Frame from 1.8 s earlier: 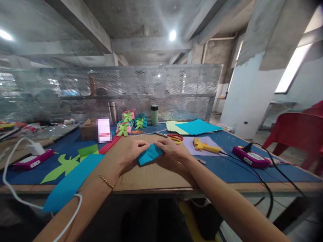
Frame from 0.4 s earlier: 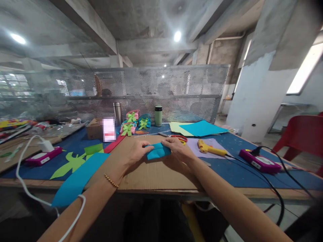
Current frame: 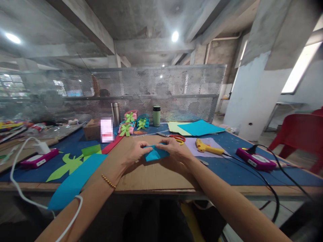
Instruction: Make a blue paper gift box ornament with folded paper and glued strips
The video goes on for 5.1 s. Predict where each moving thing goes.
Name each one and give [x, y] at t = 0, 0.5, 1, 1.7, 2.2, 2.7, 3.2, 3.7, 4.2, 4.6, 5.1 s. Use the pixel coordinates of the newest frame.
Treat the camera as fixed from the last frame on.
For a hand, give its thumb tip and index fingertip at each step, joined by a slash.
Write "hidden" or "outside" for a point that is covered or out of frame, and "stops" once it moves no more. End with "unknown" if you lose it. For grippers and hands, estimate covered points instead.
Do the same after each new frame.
left hand: [155, 149]/[151, 152] [156, 149]/[153, 155] [155, 145]/[153, 151] [152, 142]/[149, 150] [154, 143]/[149, 151] [154, 146]/[153, 151] [155, 147]/[151, 153] [154, 149]/[151, 154] [153, 148]/[149, 153] [154, 148]/[151, 153] [154, 146]/[152, 151]
right hand: [155, 146]/[158, 147] [155, 148]/[159, 151] [158, 143]/[163, 146] [160, 140]/[165, 144] [159, 141]/[165, 145] [158, 144]/[161, 146] [159, 143]/[164, 146] [156, 144]/[161, 149] [160, 141]/[165, 146] [158, 143]/[165, 148] [158, 144]/[161, 147]

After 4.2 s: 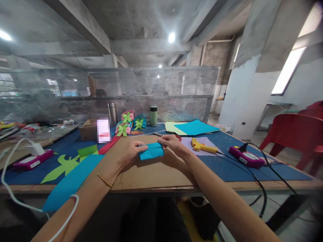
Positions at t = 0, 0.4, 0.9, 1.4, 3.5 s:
right hand: [156, 140]/[162, 145] [154, 142]/[161, 148] [154, 144]/[158, 147] [155, 142]/[157, 146] [154, 147]/[157, 149]

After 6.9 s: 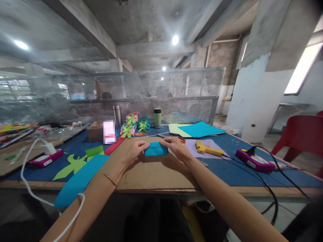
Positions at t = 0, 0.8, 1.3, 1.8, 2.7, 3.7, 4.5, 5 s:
folded blue paper box: [156, 149] [155, 149] [157, 148] [156, 148] [155, 154] [151, 155] stops
left hand: [151, 143]/[147, 151] [150, 141]/[146, 150] [151, 142]/[149, 149] [152, 144]/[150, 149] [155, 149]/[153, 150] [151, 152]/[148, 151] [150, 158]/[149, 148] [151, 157]/[149, 144]
right hand: [159, 142]/[163, 147] [160, 142]/[164, 147] [162, 141]/[167, 146] [161, 141]/[166, 146] [159, 147]/[163, 151] [156, 152]/[157, 151] [155, 149]/[156, 151] [156, 148]/[155, 150]

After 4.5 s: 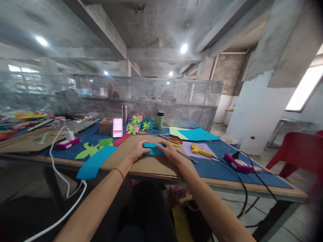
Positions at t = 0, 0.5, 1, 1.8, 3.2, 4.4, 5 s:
left hand: [152, 151]/[152, 144] [152, 151]/[151, 141] [152, 153]/[151, 136] [151, 149]/[153, 146] [147, 147]/[149, 140] stops
right hand: [157, 145]/[157, 147] [158, 144]/[156, 146] [161, 144]/[160, 146] [162, 141]/[160, 144] [212, 140]/[211, 147] [165, 143]/[166, 146] [193, 127]/[195, 130]

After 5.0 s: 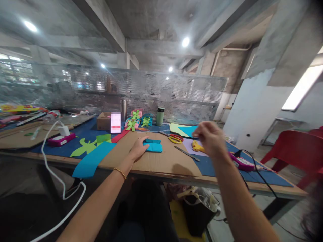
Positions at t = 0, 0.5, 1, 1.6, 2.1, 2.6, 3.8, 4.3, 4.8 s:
long blue paper strip: [92, 159] [92, 159] [92, 159] [92, 159] [92, 159] [92, 159] [150, 164] [161, 162] [160, 164]
left hand: [147, 145]/[149, 137] [145, 140]/[145, 133] [141, 188]/[147, 185] [145, 189]/[145, 193] [97, 193]/[98, 205] [82, 237]/[83, 239] [130, 171]/[141, 165] [146, 166]/[152, 163] [141, 164]/[143, 166]
right hand: [199, 125]/[201, 127] [212, 218]/[217, 225] [156, 176]/[144, 184] [158, 177]/[141, 178] [165, 171]/[147, 171] [155, 180]/[144, 177] [168, 177]/[167, 161] [175, 166]/[170, 164] [178, 170]/[174, 171]

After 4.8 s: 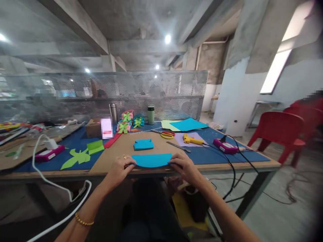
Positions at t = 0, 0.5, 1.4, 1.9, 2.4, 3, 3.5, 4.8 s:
left hand: [134, 164]/[137, 166] [135, 154]/[135, 155] [133, 155]/[132, 157] [132, 154]/[132, 157] [134, 154]/[131, 154] [132, 153]/[131, 157] [133, 153]/[132, 154] [148, 156]/[141, 156]
right hand: [170, 163]/[167, 164] [169, 155]/[170, 154] [170, 155]/[172, 150] [171, 154]/[171, 155] [171, 154]/[172, 154] [171, 154]/[172, 154] [171, 153]/[172, 154] [169, 154]/[169, 155]

